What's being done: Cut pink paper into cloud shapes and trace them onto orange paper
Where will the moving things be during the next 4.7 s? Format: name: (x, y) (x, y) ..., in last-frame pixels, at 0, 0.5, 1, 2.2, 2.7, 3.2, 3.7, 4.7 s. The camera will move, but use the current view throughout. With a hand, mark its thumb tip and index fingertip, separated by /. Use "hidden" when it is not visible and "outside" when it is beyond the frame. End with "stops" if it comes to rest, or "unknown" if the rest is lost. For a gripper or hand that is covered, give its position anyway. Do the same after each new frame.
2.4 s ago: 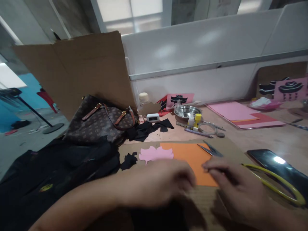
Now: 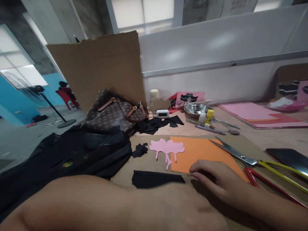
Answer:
small black fabric scrap: (140, 150) (145, 145) (146, 144) (153, 155) (157, 154) (138, 148) (135, 145) (135, 145)
large pink cloud cutout: (167, 146) (167, 146) (167, 146) (167, 146) (170, 147) (166, 146) (163, 140) (161, 137)
thin silver pen: (191, 175) (189, 171) (190, 167) (189, 167) (191, 166) (193, 159) (199, 154) hidden
left hand: outside (142, 147)/(141, 147) (148, 132)/(150, 132) (148, 144)/(148, 145) (158, 163)/(161, 150) (134, 144)/(134, 148) (163, 159)/(164, 145) (163, 156)/(162, 144)
right hand: (194, 172)/(192, 178) (190, 170)/(190, 174) (192, 167)/(190, 169) (193, 169)/(190, 170) (196, 167)/(192, 166) (199, 161)/(194, 160) (202, 153)/(200, 152) unknown

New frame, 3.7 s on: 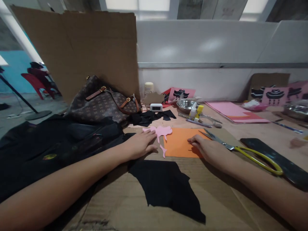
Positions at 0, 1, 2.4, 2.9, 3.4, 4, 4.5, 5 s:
large black fabric piece: (167, 185) (167, 185) (166, 188) (164, 184) (182, 161) (179, 194) (180, 198) (176, 187)
left hand: (158, 149)/(159, 136) (159, 146)/(156, 135) (159, 151)/(160, 148) (160, 151)/(159, 148) (170, 160)/(170, 160) (161, 209)/(156, 206) (165, 174)/(168, 172) (160, 170)/(165, 167)

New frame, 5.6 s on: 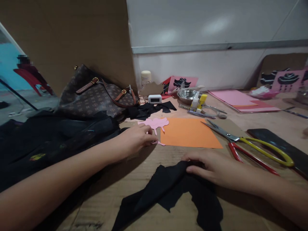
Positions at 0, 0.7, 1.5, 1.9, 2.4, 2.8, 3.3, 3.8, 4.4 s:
large black fabric piece: (174, 183) (174, 182) (174, 182) (174, 182) (174, 182) (175, 182) (175, 182) (175, 182) (164, 194)
small pink paper cutout: (159, 142) (163, 142) (163, 142) (161, 142) (161, 144) (170, 153) (175, 150) (177, 154) (170, 149)
left hand: (153, 142)/(157, 144) (160, 142)/(165, 140) (159, 142)/(164, 141) (159, 142)/(161, 144) (161, 140)/(161, 142) (171, 146)/(169, 148) (173, 150)/(171, 153) (166, 155)/(167, 154) (171, 150)/(165, 156)
right hand: (185, 169)/(179, 168) (184, 169)/(179, 168) (183, 169)/(178, 167) (183, 170)/(179, 169) (184, 171)/(186, 174) (180, 153)/(179, 152) (179, 147)/(180, 153) (189, 160)/(185, 159) outside/(170, 191)

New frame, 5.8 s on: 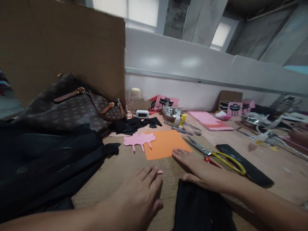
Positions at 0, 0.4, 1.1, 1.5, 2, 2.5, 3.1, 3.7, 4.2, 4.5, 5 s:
white glue bottle with yellow label: (177, 121) (177, 121) (176, 119) (158, 157) (158, 167) (149, 155) (154, 163) (154, 160) (154, 162) (155, 161) (153, 159)
pin with white loop: hidden hidden hidden hidden hidden (180, 130) (180, 149) (178, 152) stops
left hand: (163, 202)/(164, 177) (161, 198)/(162, 191) (162, 193)/(162, 190) (154, 166)/(154, 144) (157, 176)/(156, 167) (152, 158)/(153, 154) (159, 168)/(157, 165) (157, 169)/(155, 159) (158, 170)/(157, 162) (158, 169)/(158, 163) (155, 165)/(156, 162)
right hand: (181, 178)/(174, 155) (184, 123)/(182, 120) (174, 111)/(176, 111) (167, 144)/(163, 144) (171, 160)/(177, 169) (184, 134)/(180, 134) (170, 152)/(174, 149) (170, 155)/(170, 155) (170, 154)/(171, 157) (170, 153)/(172, 157) (174, 150)/(174, 155)

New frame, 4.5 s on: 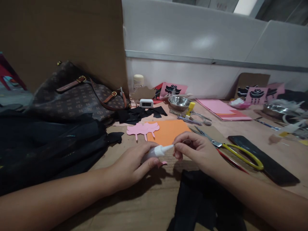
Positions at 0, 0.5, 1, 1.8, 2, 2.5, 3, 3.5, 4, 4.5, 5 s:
white glue bottle with yellow label: (157, 151) (156, 149) (155, 148) (153, 146) (154, 148) (156, 150) (154, 149) (154, 151) (155, 150) (154, 150) (154, 146)
pin with white loop: (182, 143) (184, 142) (189, 222) (181, 151) (179, 142) (179, 143) (180, 148) (180, 148) (181, 146) (179, 146) (174, 155)
left hand: (159, 159)/(160, 154) (156, 156)/(158, 153) (156, 154)/(157, 147) (155, 152)/(157, 145) (156, 155)/(158, 148) (158, 158)/(159, 151) (152, 156)/(154, 147) (152, 157)/(153, 150) (156, 157)/(155, 149) (154, 156)/(153, 147) (156, 151)/(157, 146)
right hand: (173, 144)/(175, 148) (178, 141)/(178, 147) outside (177, 156)/(173, 156) (174, 144)/(171, 142) (174, 141)/(172, 143) (170, 149)/(171, 149) (171, 150)/(173, 149) (171, 148)/(172, 148) (169, 146)/(170, 148) (173, 153)/(170, 154)

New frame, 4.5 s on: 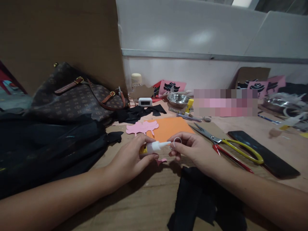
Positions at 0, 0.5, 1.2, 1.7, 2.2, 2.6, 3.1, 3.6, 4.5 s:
white glue bottle with yellow label: (154, 148) (153, 144) (153, 146) (154, 146) (154, 148) (154, 151) (150, 144) (148, 143) (159, 152)
pin with white loop: (177, 142) (173, 152) (161, 154) (161, 154) (161, 154) (161, 154) (161, 154) (161, 154) hidden
left hand: (153, 154)/(152, 145) (155, 149)/(156, 144) (153, 153)/(154, 141) (152, 153)/(152, 143) (156, 154)/(156, 145) (158, 154)/(160, 149) (156, 145)/(155, 141) (152, 140)/(154, 138) (162, 159)/(162, 153)
right hand: (168, 143)/(169, 145) (172, 150)/(169, 151) (168, 145)/(169, 145) (170, 145)/(170, 146) (172, 144)/(172, 146) (172, 145)/(172, 147) (206, 171)/(227, 190) unknown

